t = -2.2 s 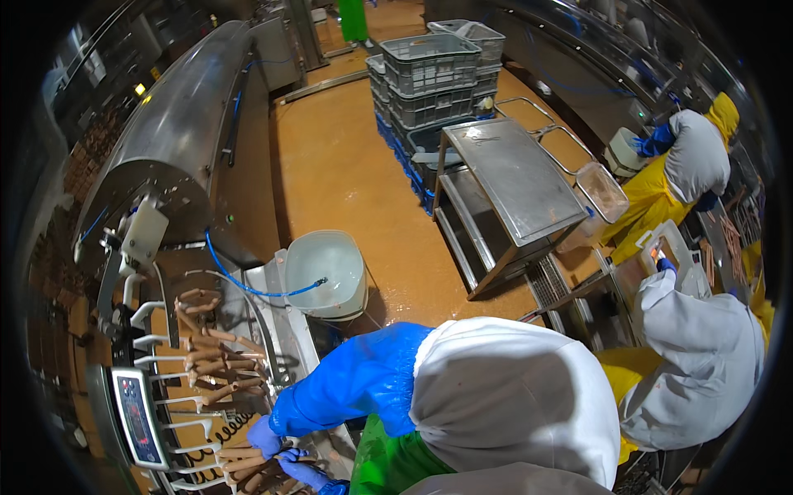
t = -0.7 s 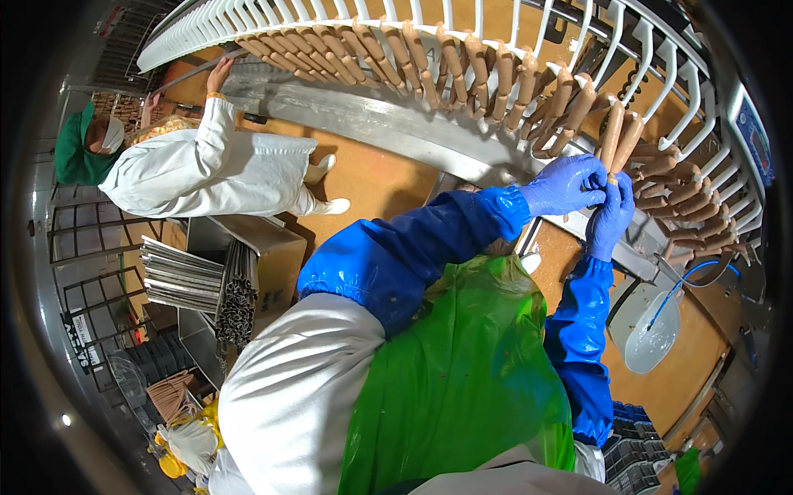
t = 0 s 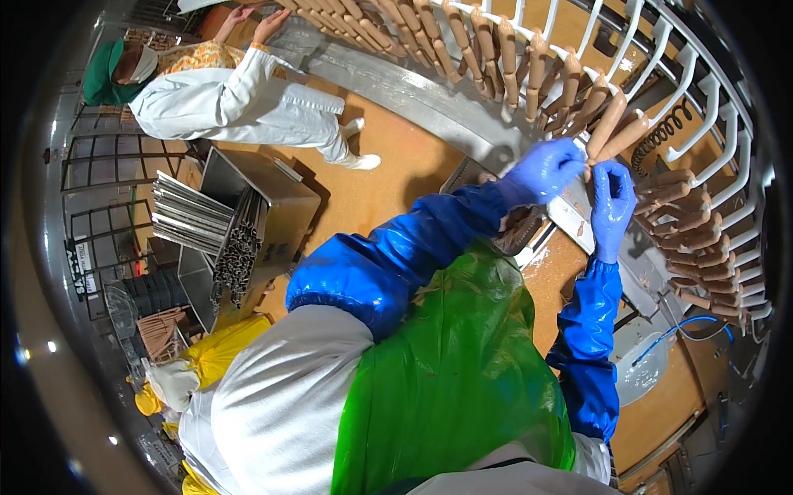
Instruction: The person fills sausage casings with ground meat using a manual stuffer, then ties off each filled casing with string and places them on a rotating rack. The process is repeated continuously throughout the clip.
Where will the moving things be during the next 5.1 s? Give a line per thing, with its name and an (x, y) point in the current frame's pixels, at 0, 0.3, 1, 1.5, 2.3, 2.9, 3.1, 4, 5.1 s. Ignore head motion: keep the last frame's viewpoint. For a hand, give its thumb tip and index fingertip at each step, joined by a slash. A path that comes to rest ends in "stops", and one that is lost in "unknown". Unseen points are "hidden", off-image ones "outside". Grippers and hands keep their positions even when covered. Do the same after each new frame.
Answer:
string of linked sausages: (477, 56) (441, 34) (343, 17) (318, 12) (306, 8) (285, 13) (307, 11) (295, 5) outside
left hand: (569, 166)/(567, 164) (387, 72)/(380, 71) (329, 48)/(337, 53) (313, 41)/(323, 46) (286, 22)/(284, 22) (264, 25)/(268, 24) (309, 34)/(310, 31) (337, 32)/(343, 29) (309, 24)/(317, 18)
right hand: (599, 170)/(599, 167) (586, 187)/(584, 186) (338, 58)/(334, 53) (309, 44)/(310, 45) (310, 33)/(316, 21) (352, 40)/(365, 29) (356, 51)/(365, 44) (340, 47)/(335, 34) (340, 54)/(348, 45)

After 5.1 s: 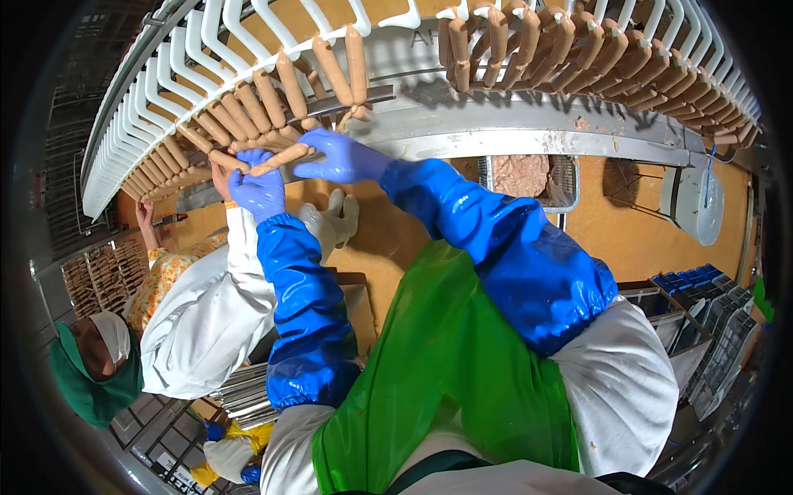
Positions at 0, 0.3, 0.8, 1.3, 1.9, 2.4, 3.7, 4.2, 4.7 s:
string of linked sausages: (595, 59) (587, 48) (615, 70) (619, 73) (619, 78) (621, 74) (674, 100) (684, 95) (710, 114)
left hand: (242, 161)/(246, 150) (353, 164)/(361, 155) (448, 123)/(456, 118) (454, 70)/(457, 64) (525, 111)/(500, 65) (497, 44)/(492, 42) (503, 113)/(516, 123) (733, 161)/(727, 132) (719, 137)/(710, 131)
right hand: (311, 171)/(310, 155) (456, 74)/(474, 65) (489, 103)/(484, 104) (502, 76)/(483, 90) (445, 70)/(449, 32) (501, 88)/(497, 84) (583, 121)/(580, 115) (718, 127)/(715, 120) (723, 139)/(719, 133)

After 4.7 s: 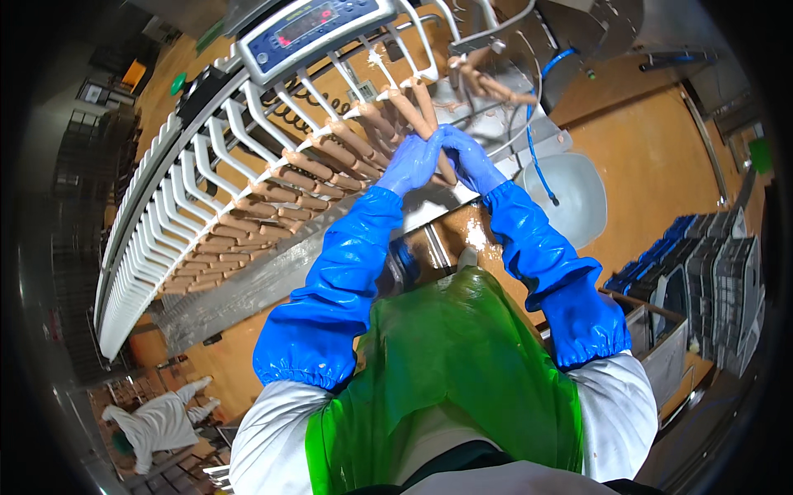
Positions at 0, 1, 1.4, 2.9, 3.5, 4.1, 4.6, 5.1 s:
string of linked sausages: (304, 179) (245, 238) (218, 264) (202, 271) (172, 295) (169, 291) (166, 287) (183, 277)
left hand: (439, 136)/(437, 136) (390, 177)/(393, 177) (371, 188)/(377, 184) (259, 246)/(259, 243) (235, 300)/(239, 294) (181, 286)/(187, 278) (170, 303)/(173, 300) (233, 305)/(230, 296)
right hand: (436, 135)/(429, 133) (381, 168)/(394, 170) (381, 164)/(381, 163) (360, 207)/(361, 203) (240, 287)/(241, 281) (180, 292)/(182, 274) (177, 279)/(181, 268) (210, 283)/(204, 272)

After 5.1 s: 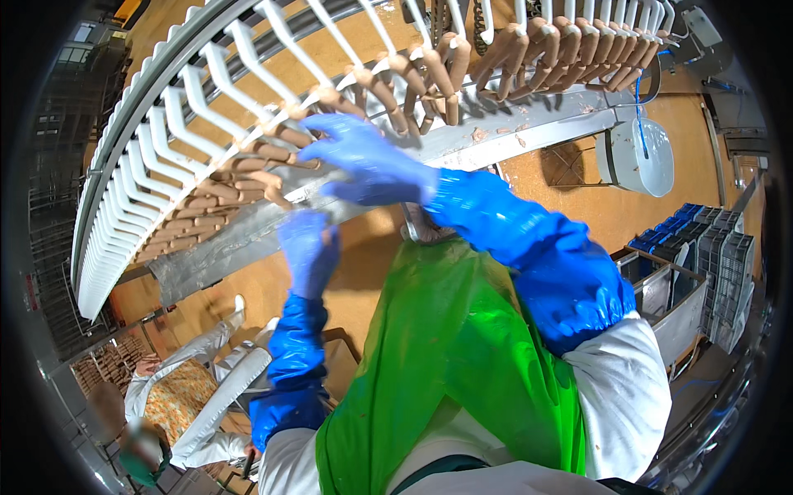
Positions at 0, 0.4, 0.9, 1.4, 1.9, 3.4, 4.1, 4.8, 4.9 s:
string of linked sausages: (266, 167) (362, 113) stops
string of linked sausages: (570, 56) (579, 55) (570, 54) (561, 55) (550, 58) (523, 74) (557, 65) (557, 62) (566, 60)
left hand: (326, 225)/(324, 210) (490, 55)/(477, 39) (449, 89)/(458, 101) (438, 108)/(438, 104) (474, 105)/(461, 87) (318, 89)/(327, 98) (581, 148)/(586, 155) (662, 93)/(647, 82) (662, 81)/(638, 60)
right hand: (326, 178)/(316, 157) (537, 111)/(538, 103) (506, 55)/(484, 57) (449, 91)/(428, 84) (433, 86)/(432, 72) (345, 135)/(343, 127) (675, 71)/(673, 65) (643, 56)/(641, 49) (638, 64)/(632, 63)

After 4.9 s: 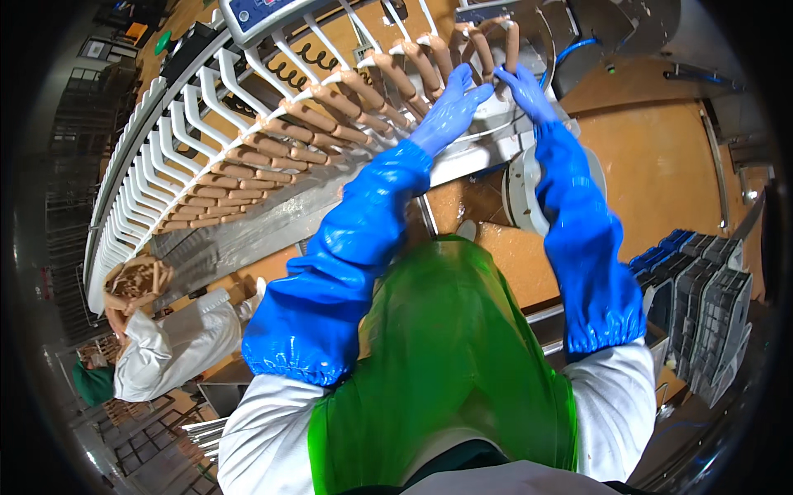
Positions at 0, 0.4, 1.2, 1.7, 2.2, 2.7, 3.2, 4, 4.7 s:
string of linked sausages: (304, 130) (320, 126) (269, 167) (283, 149) (282, 155) (313, 136) (304, 140) (266, 181) (247, 180)
left hand: (488, 86)/(465, 68) (522, 98)/(521, 92) (473, 90)/(451, 66) (380, 179)/(383, 185) (505, 111)/(502, 107) (456, 123)/(443, 101) (430, 113)/(433, 105) (438, 119)/(435, 121) (340, 148)/(334, 138)
right hand: (496, 69)/(498, 70) (514, 91)/(511, 86) (483, 71)/(461, 75) (436, 99)/(443, 107) (482, 116)/(499, 93) (529, 92)/(517, 87) (570, 180)/(559, 177) (425, 147)/(426, 139) (425, 167)/(428, 165)

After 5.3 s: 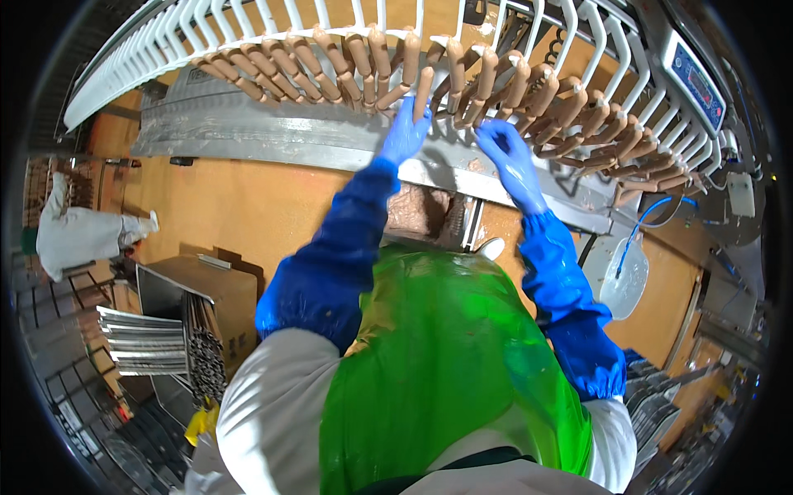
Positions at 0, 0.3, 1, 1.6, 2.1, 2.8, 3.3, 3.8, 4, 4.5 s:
string of linked sausages: (335, 72) (305, 68) (298, 77) (289, 61) (421, 70) stops
string of linked sausages: (607, 136) (607, 136) (607, 136) (607, 136) (607, 136) (623, 156) (619, 156) (604, 150) (598, 147) (591, 149)
left hand: (429, 117)/(426, 101) (398, 144)/(403, 124) (359, 68)/(371, 58) (357, 57)/(360, 58) (399, 109)/(395, 88) (550, 166)/(546, 166) (577, 98)/(579, 115) (523, 94)/(518, 93) (537, 121)/(534, 108) (543, 153)/(545, 154)
right hand: (481, 141)/(483, 131) (415, 104)/(402, 104) (358, 96)/(362, 107) (359, 90)/(352, 114) (568, 154)/(565, 151) (592, 134)/(581, 125) (556, 182)/(550, 181) (553, 99)/(539, 91) (523, 105)/(519, 93) (535, 158)/(527, 165)

